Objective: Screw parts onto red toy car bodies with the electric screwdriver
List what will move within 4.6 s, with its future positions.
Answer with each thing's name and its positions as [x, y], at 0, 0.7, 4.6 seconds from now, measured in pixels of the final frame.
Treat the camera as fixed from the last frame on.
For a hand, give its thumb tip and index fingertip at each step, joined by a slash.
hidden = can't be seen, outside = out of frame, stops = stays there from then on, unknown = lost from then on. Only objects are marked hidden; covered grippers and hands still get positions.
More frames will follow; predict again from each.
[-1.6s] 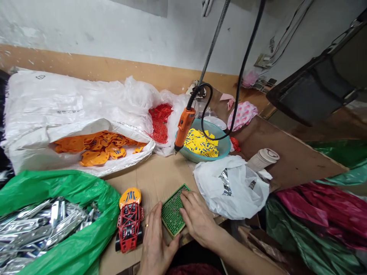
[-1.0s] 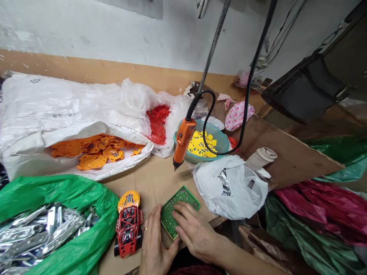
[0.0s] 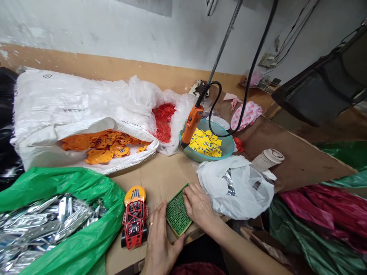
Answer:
green screw tray: [179, 212] [178, 215] [184, 205]
right hand: [187, 194]/[184, 198] [185, 195]/[182, 197] [226, 118]/[225, 118]

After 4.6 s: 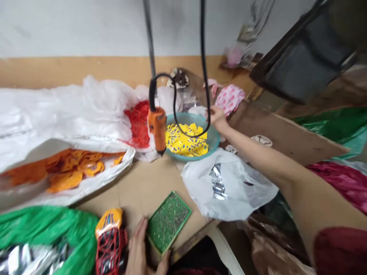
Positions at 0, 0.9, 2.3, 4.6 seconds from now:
green screw tray: [168, 222] [166, 228] [161, 234] [172, 227]
right hand: [204, 112]/[203, 111] [174, 260]/[162, 245] [172, 241]/[162, 227] [187, 204]/[184, 209]

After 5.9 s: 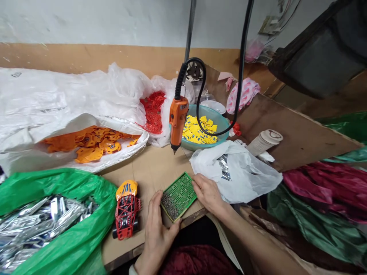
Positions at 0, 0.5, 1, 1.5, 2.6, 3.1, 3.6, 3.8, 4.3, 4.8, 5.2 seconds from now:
green screw tray: [179, 196] [173, 200] [175, 201] [174, 201] [169, 203] [171, 202] [173, 202] [174, 200] [176, 195] [178, 197] [184, 201]
left hand: [173, 213]/[162, 192] [169, 217]/[159, 193] [164, 219]/[158, 192] [164, 217]/[157, 193] [166, 218]/[159, 193] [165, 218]/[158, 193] [164, 218]/[158, 193] [164, 217]/[156, 192] [159, 208]/[153, 187] [137, 246]/[137, 231] [111, 242]/[106, 229]
right hand: [194, 181]/[190, 183] [180, 205]/[175, 195] [190, 188]/[182, 183] [191, 190]/[182, 185] [175, 210]/[169, 194] [183, 213]/[174, 201] [191, 202]/[183, 192] [193, 192]/[185, 182] [197, 202]/[190, 203] [196, 207]/[195, 214] [182, 221]/[178, 227]

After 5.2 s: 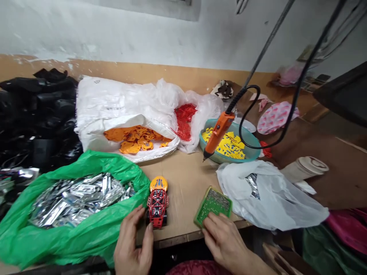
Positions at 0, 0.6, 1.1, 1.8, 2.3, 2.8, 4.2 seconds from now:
red toy car body with orange hood: [158, 202] [159, 202] [168, 203] [182, 208] [181, 208] [183, 214] [173, 212]
orange electric screwdriver: [218, 133] [218, 133] [218, 133] [218, 133] [218, 133] [218, 133] [214, 125]
left hand: [149, 224]/[147, 210] [155, 212]/[151, 200] [169, 205]/[161, 195] [187, 201]/[181, 194] [187, 203]/[181, 195] [189, 210]/[184, 202] [178, 210]/[171, 198]
right hand: [208, 227]/[205, 232] [173, 199]/[169, 191] [175, 199]/[169, 188] [209, 199]/[201, 189] [217, 194]/[211, 195] [225, 187]/[221, 182] [205, 140]/[215, 125]

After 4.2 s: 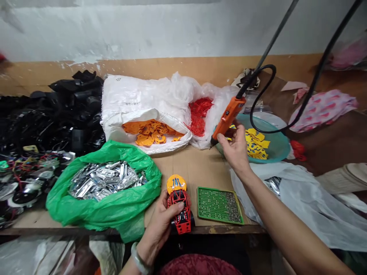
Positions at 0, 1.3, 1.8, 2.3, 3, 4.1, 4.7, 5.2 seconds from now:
red toy car body with orange hood: [179, 204] hidden hidden hidden [187, 189] stops
small chrome car part: hidden hidden hidden [271, 182] [204, 177] [197, 177] stops
right hand: [218, 135]/[230, 120] [263, 139]/[261, 142] [275, 188]/[266, 181] [280, 190]/[276, 189] [206, 178]/[202, 180] [200, 178]/[195, 174] [203, 174]/[197, 173] [202, 175]/[196, 175]

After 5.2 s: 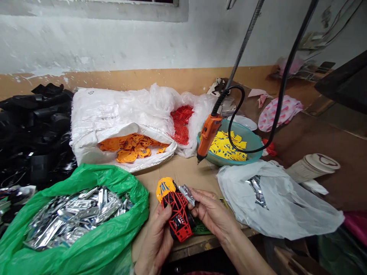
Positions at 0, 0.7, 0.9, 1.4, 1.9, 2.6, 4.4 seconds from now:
red toy car body with orange hood: [174, 209] [178, 209] [176, 212] [171, 208] [171, 209] [173, 213] [172, 229]
small chrome car part: [187, 195] [180, 201] [183, 201] [178, 207] [177, 208] [174, 212] [170, 226]
left hand: [173, 203]/[175, 193] [175, 205]/[173, 198] [177, 212]/[172, 200] [180, 210]/[174, 202] [181, 210]/[175, 204] [179, 210]/[175, 204] [174, 223]/[171, 215]
right hand: [190, 191]/[184, 190] [186, 205]/[178, 198] [188, 205]/[180, 199] [185, 213]/[176, 206] [182, 216]/[175, 208] [180, 214]/[174, 216] [202, 139]/[209, 129]

